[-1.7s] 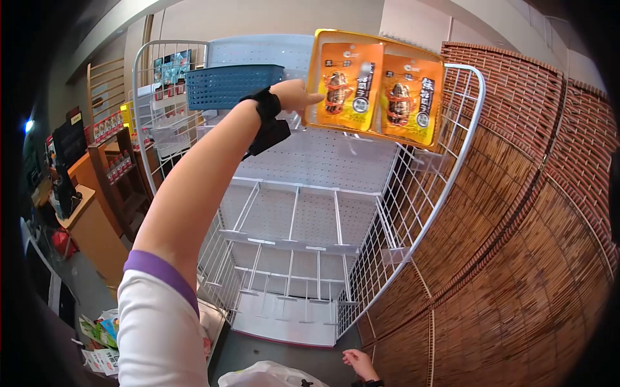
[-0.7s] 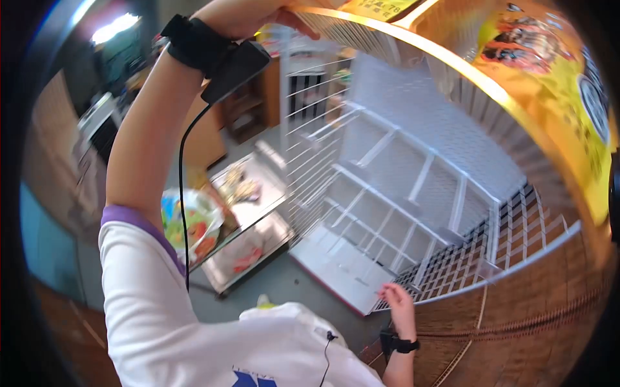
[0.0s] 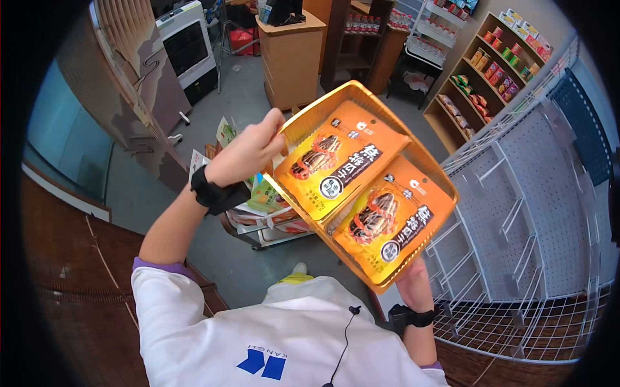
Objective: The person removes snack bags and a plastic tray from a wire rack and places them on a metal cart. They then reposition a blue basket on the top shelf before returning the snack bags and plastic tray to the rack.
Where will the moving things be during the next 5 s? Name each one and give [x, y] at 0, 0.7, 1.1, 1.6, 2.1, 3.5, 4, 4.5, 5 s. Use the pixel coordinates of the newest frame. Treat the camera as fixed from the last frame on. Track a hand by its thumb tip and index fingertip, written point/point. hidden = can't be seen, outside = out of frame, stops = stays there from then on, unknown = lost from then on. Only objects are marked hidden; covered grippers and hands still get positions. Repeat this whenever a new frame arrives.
gold plastic tray with two orange snack bags: [360, 186] [375, 143] [367, 141] [354, 157] stops
left hand: [283, 134]/[278, 133] [270, 177]/[275, 170] [262, 202]/[266, 199] [288, 197]/[291, 196] [341, 203]/[345, 204] [400, 326]/[407, 317] [395, 329]/[403, 318] [292, 287]/[298, 274] [246, 249]/[251, 230]
right hand: [423, 267]/[396, 237] [394, 186]/[389, 180] [368, 168]/[371, 164] [351, 191]/[353, 185] [369, 267]/[371, 271] [385, 351]/[383, 353] [378, 327]/[376, 328] [358, 312]/[358, 313] [325, 273]/[326, 269]

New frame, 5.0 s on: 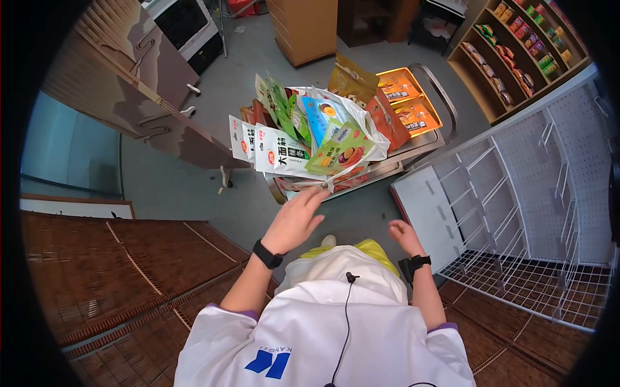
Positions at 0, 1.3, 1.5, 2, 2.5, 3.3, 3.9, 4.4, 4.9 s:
left hand: [321, 218]/[326, 193] [394, 150]/[396, 132] [408, 149]/[401, 132] [416, 141]/[417, 129] [400, 151]/[402, 138] [411, 176]/[406, 161] [452, 176]/[453, 169] [456, 193]/[458, 187] [448, 198]/[448, 188]
right hand: [391, 230]/[390, 225] [443, 182]/[439, 176] [456, 182]/[451, 174] unknown

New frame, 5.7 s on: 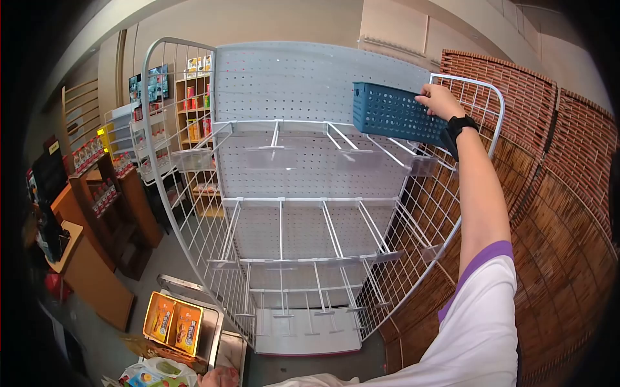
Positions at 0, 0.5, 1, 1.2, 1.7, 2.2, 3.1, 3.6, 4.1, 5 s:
blue perforated plastic basket: [402, 114] [399, 112] [394, 112] [393, 111] [387, 110] [383, 105] [395, 100] [392, 110] hidden hidden
left hand: [236, 382]/[223, 372] [225, 381]/[225, 373] [231, 380]/[228, 373] [236, 380]/[229, 374] [240, 385]/[230, 377] [239, 384]/[232, 379] outside/[228, 382] [237, 383]/[230, 378] outside/[205, 386] outside
right hand: [418, 99]/[424, 99] [418, 109]/[420, 94] [414, 102]/[414, 92] [408, 101]/[406, 89] [402, 104]/[399, 88] [400, 102]/[404, 96] [415, 89]/[418, 92] [412, 101]/[414, 92] [291, 110]/[295, 94] [207, 348]/[209, 349]

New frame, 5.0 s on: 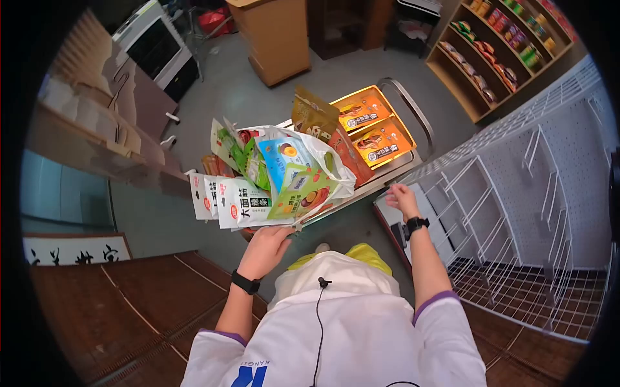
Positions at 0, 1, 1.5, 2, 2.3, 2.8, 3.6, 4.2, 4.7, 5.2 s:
gold plastic tray with two orange snack bags: [372, 127] [371, 126] [396, 109] [427, 137] [525, 188] hidden hidden hidden hidden hidden
left hand: [289, 241]/[292, 231] [312, 223]/[312, 212] [307, 218]/[309, 207] [309, 165]/[303, 126] [375, 230]/[391, 175] [423, 223]/[435, 200] [407, 219]/[412, 211] [407, 212]/[411, 206] [392, 206]/[395, 192] [357, 195]/[361, 191]
right hand: [393, 185]/[390, 186] [387, 153]/[386, 150] [425, 141]/[423, 136] [479, 215]/[473, 198] [554, 286]/[554, 263] unknown

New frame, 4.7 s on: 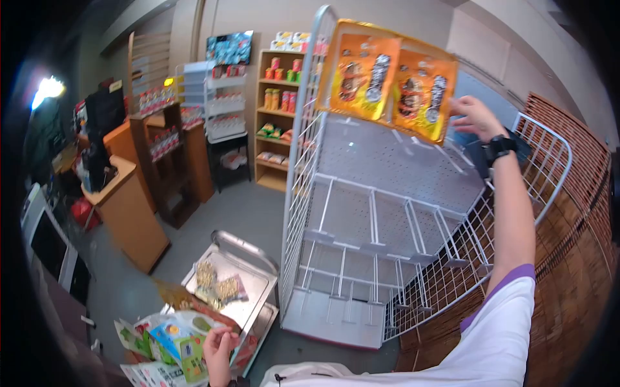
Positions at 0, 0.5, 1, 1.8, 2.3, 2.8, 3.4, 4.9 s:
red-orange sunflower seed bag: [215, 317] [215, 317] [215, 317] [222, 305] [255, 298] [274, 315] [354, 287] [481, 108]
left hand: [230, 335]/[228, 325] [205, 340]/[208, 336] [203, 362]/[204, 357] [195, 375]/[195, 370] [234, 355]/[214, 324] [248, 353]/[244, 326] [326, 344]/[317, 315] [335, 330]/[330, 319]
right hand: [450, 98]/[452, 105] [456, 92]/[458, 95] [246, 325]/[244, 319] [234, 306]/[237, 310] [279, 288]/[272, 288] [297, 324]/[298, 301] [434, 309]/[429, 289] [505, 117]/[500, 118]

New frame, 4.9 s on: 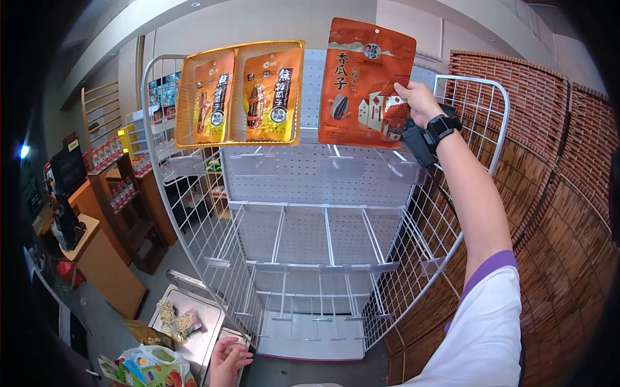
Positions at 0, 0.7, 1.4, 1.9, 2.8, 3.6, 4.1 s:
left hand: [238, 350]/[235, 340] [237, 352]/[239, 345] [237, 357]/[238, 350] [235, 361]/[236, 354] [226, 369]/[228, 365] [125, 325]/[121, 309] [130, 317]/[131, 318]
right hand: [395, 83]/[391, 87] [397, 83]/[390, 85] [406, 74]/[401, 79] [403, 74]/[398, 78] [405, 92]/[398, 84] [232, 372]/[231, 370] [247, 379]/[245, 377]

